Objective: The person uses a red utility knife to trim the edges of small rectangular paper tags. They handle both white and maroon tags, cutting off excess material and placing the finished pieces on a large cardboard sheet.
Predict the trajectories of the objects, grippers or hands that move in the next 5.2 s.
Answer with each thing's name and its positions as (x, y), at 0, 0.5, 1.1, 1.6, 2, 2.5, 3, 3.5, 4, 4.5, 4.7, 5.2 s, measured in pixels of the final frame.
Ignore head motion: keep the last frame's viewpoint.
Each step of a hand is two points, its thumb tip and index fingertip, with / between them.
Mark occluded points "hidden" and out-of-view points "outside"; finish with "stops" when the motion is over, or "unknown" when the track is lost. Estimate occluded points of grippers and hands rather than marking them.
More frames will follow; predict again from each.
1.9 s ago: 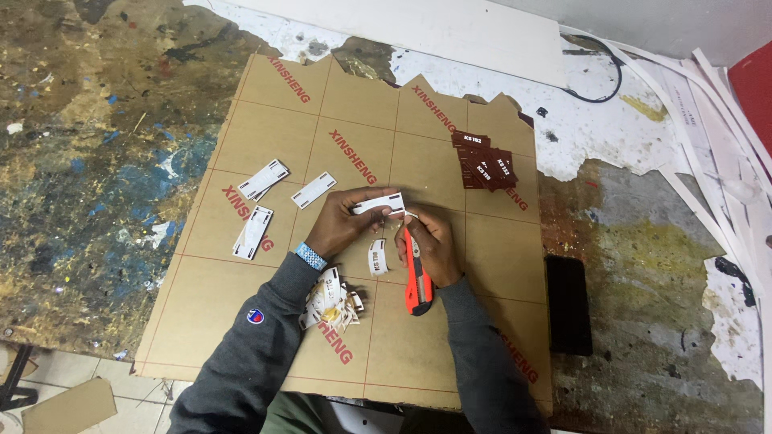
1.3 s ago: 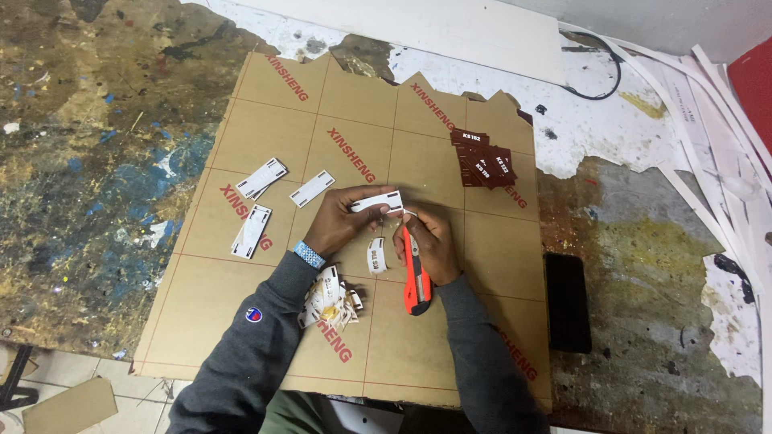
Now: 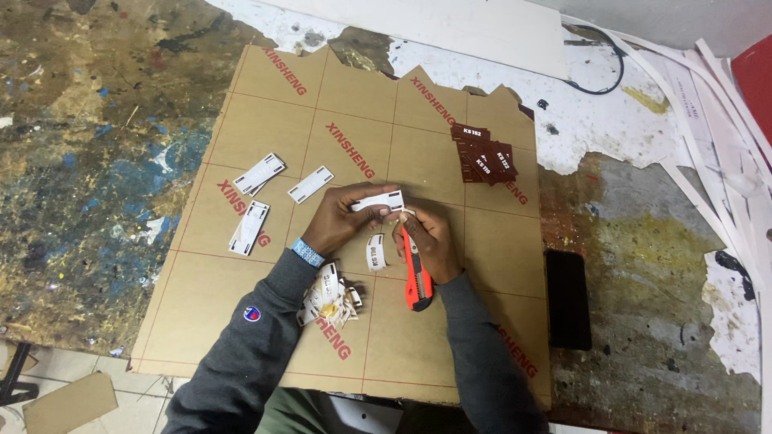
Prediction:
red utility knife: (416, 270) (418, 272) (415, 274) (423, 288) (412, 281) stops
maroon KS 118 tag: (378, 203) (385, 208) (381, 200) (368, 189) (381, 201) (387, 208) (390, 208) (401, 209) stops
white peel-off masking paper: (378, 203) (385, 208) (381, 200) (368, 189) (381, 201) (387, 208) (390, 208) (401, 209) stops
left hand: (390, 208)/(397, 183) (395, 216)/(405, 189) (387, 206)/(396, 178) (377, 199)/(384, 169) (388, 210)/(401, 178) (392, 215)/(405, 191) (395, 216)/(406, 189) (404, 237)/(414, 195) (407, 243)/(416, 201) stops
right hand: (402, 214)/(389, 220) (409, 207)/(397, 225) (402, 211)/(394, 233) (383, 235)/(382, 244) (409, 206)/(414, 202) (404, 206)/(416, 204) (407, 207)/(416, 203) (417, 203)/(425, 199) stops

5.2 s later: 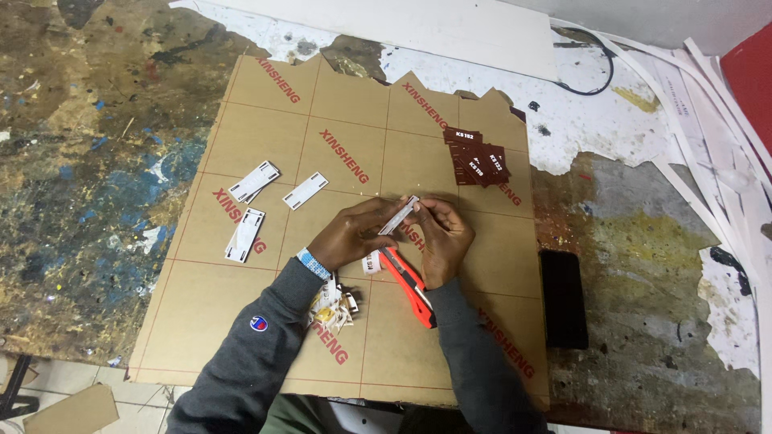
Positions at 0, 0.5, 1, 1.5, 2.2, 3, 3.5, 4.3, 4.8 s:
maroon KS 118 tag: (398, 216) (400, 218) (395, 213) (391, 209) (389, 208) stops
white peel-off masking paper: (398, 216) (400, 218) (395, 213) (392, 209) (391, 207) (384, 205) (380, 206) (383, 214) (379, 213)
left hand: (402, 246)/(411, 202) (403, 247)/(415, 213) (398, 228)/(410, 200) (389, 220)/(399, 191) (388, 217)/(398, 186) (381, 211)/(391, 182) (382, 213)/(391, 183) (386, 219)/(398, 197) (384, 216)/(394, 191)
right hand: (416, 205)/(423, 203) (418, 205)/(424, 205) (414, 211)/(421, 210) (406, 208)/(415, 206) (404, 208)/(411, 210) (397, 211)/(402, 213) (395, 213)/(402, 212) (399, 208)/(405, 205) (398, 211)/(400, 209)

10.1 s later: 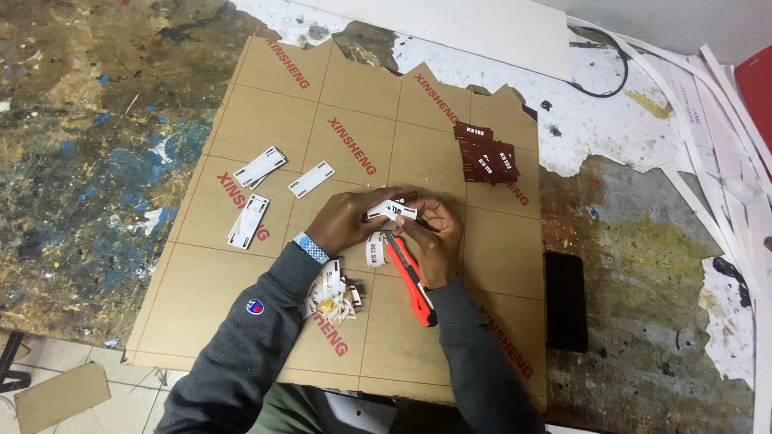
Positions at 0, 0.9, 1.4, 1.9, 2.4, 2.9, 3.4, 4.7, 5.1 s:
white peel-off masking paper: (392, 210) (386, 212) (382, 213) (384, 214) (390, 214) (388, 213) (386, 217) (380, 222) (380, 225)
right hand: (398, 218)/(412, 208) (398, 224)/(408, 223) (391, 225)/(401, 225) (393, 228)/(404, 227) (402, 222)/(410, 219) (403, 214)/(411, 205) (392, 214)/(395, 208) (386, 231)/(389, 228) (381, 235)/(384, 232)

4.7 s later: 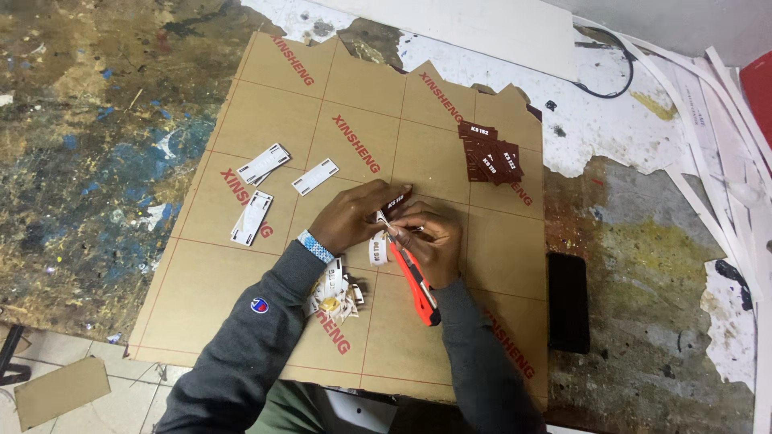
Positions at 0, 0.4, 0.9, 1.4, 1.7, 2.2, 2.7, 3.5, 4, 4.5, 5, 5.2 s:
red utility knife: (415, 278) (415, 278) (415, 278) (415, 278) (415, 278) (417, 279) (440, 253) (420, 265) stops
maroon KS 118 tag: (392, 204) (389, 202) (380, 180) (381, 181) (377, 179) (368, 172) (372, 176) (390, 196) (398, 203) (400, 204) stops
white peel-off masking paper: (384, 221) (383, 223) (367, 254) (334, 275) (345, 281) stops
left hand: (401, 223)/(409, 191) (396, 218)/(404, 186) (389, 197)/(388, 165) (388, 198)/(387, 167) (385, 194)/(384, 165) (377, 186)/(374, 157) (381, 192)/(378, 159) (399, 215)/(402, 183) (405, 218)/(410, 190) (407, 218)/(411, 189) (408, 220)/(417, 191) (409, 221)/(417, 190)
right hand: (390, 230)/(393, 227) (385, 234)/(388, 231) (376, 255)/(378, 249) (339, 286)/(337, 283) (386, 228)/(387, 233) (405, 269)/(421, 263) (429, 237)/(424, 215) (413, 216)/(399, 228) (416, 213)/(404, 221) stops

